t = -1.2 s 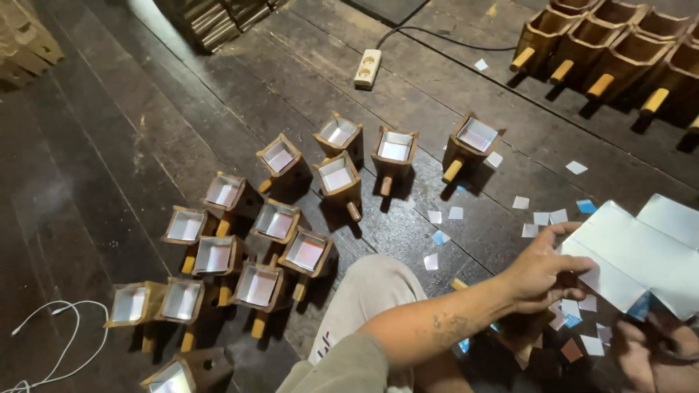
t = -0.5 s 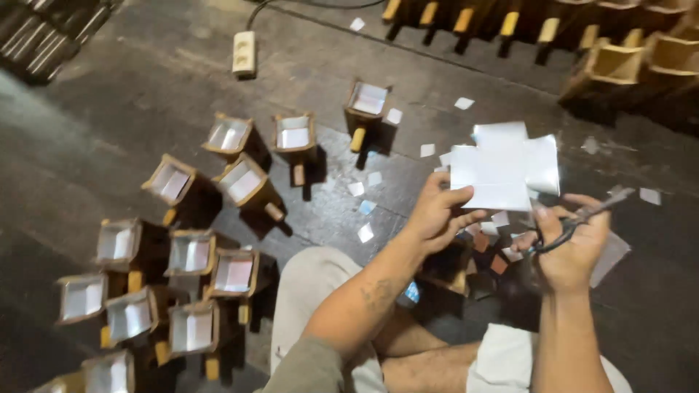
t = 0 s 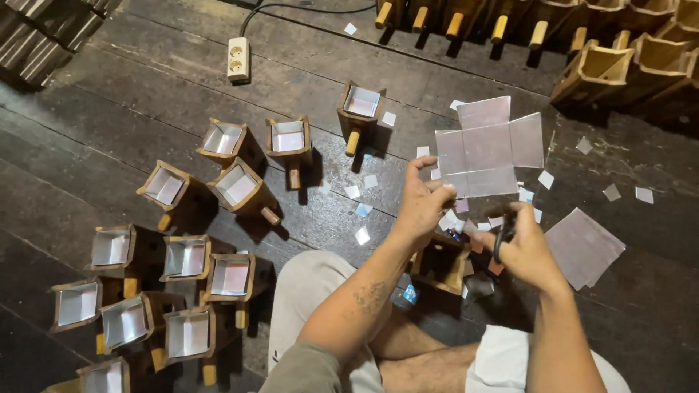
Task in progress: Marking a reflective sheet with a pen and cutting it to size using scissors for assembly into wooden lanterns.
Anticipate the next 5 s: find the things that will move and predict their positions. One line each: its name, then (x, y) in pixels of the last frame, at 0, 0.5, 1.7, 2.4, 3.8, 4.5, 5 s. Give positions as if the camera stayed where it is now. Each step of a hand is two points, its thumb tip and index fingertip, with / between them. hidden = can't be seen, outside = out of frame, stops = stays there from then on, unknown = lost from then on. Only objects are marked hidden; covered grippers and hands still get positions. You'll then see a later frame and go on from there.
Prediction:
cross-shaped reflective sheet: (487, 147) (489, 145) (503, 159) (504, 156) (450, 141) (477, 155) (481, 155)
black-handled scissors: (505, 229) (477, 230) (483, 231) (482, 227) (478, 239) (485, 227) (486, 226)
left hand: (452, 192)/(434, 161) (460, 196)/(443, 151) (470, 208)/(458, 159) (469, 206)/(457, 157) (447, 187)/(442, 158) (484, 198)/(470, 165) (487, 199)/(474, 166)
right hand: (471, 233)/(503, 209) (462, 262)/(463, 229) (454, 239)/(465, 228) (452, 243)/(460, 230) (452, 261)/(457, 237) (459, 246)/(467, 230) (461, 240)/(471, 230)

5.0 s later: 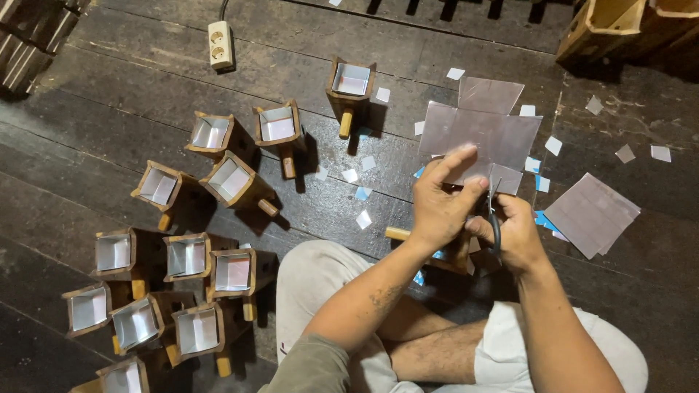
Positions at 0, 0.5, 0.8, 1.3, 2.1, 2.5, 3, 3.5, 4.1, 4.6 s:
cross-shaped reflective sheet: (481, 134) (478, 134) (476, 134) (475, 133) (479, 140) (486, 141) (485, 191) (433, 200) (431, 205) (407, 224)
black-handled scissors: (491, 209) (489, 208) (488, 206) (488, 206) (481, 205) (527, 199) (551, 208) (525, 235) (540, 245) (499, 219)
left hand: (490, 182)/(474, 146) (492, 186)/(478, 148) (490, 185)/(475, 148) (484, 183)/(468, 145) (473, 176)/(459, 149) (466, 186)/(454, 157) (483, 251)/(426, 190) (438, 250)/(369, 199) (430, 248)/(403, 199) (390, 254)/(366, 229)
right hand: (465, 225)/(475, 214) (460, 226)/(469, 216) (458, 225)/(470, 215) (459, 219)/(473, 215) (450, 213)/(475, 201) (503, 199)/(534, 189) (532, 202)/(540, 182) (460, 274)/(492, 219) (514, 267)/(528, 238) (499, 237)/(506, 197)

